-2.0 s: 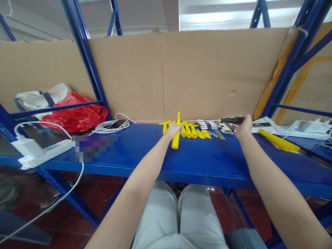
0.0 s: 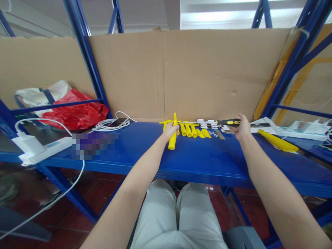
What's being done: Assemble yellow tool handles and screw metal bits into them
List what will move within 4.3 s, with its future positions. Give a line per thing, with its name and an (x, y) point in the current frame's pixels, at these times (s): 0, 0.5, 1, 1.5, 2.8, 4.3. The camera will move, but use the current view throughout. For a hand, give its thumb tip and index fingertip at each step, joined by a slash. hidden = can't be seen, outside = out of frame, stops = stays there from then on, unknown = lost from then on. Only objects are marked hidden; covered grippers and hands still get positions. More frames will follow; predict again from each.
yellow T-shaped tool handle: (174, 133) (174, 134) (173, 134) (173, 134) (174, 133) (187, 140)
black and yellow screwdriver: (218, 122) (219, 122) (218, 123) (218, 123) (214, 126) (199, 139)
left hand: (178, 129)/(178, 126) (178, 130)/(178, 126) (178, 129)/(177, 126) (177, 130)/(177, 128) (178, 129)/(179, 125) (194, 137)/(197, 134)

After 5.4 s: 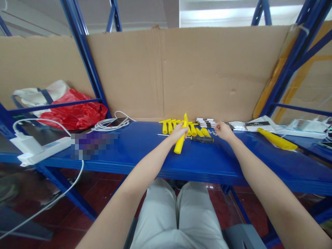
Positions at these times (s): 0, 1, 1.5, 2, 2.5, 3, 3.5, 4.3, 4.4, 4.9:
yellow T-shaped tool handle: (182, 136) (185, 136) (189, 134) (193, 133) (196, 131) (180, 134) (181, 135) (180, 136) (178, 134) (177, 134)
black and yellow screwdriver: (195, 138) (195, 138) (195, 138) (195, 138) (195, 138) (195, 138) (195, 138) (195, 137) (199, 134) (209, 125)
right hand: (215, 127)/(213, 129) (216, 133)/(214, 134) (216, 133)/(210, 134) (219, 132)/(214, 131) (215, 135)/(210, 135) (215, 136)/(207, 136) (216, 135)/(209, 132) (207, 141)/(202, 138) (212, 136)/(207, 133) (219, 118)/(221, 122)

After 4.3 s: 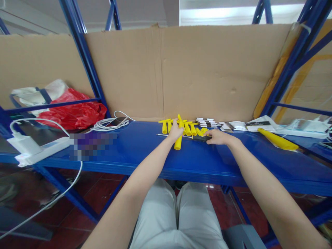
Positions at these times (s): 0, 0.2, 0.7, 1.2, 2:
black and yellow screwdriver: (195, 138) (199, 134) (209, 125) (214, 123) (220, 120)
right hand: (207, 141)/(202, 138) (212, 136)/(207, 132) (220, 118)/(221, 122) unknown

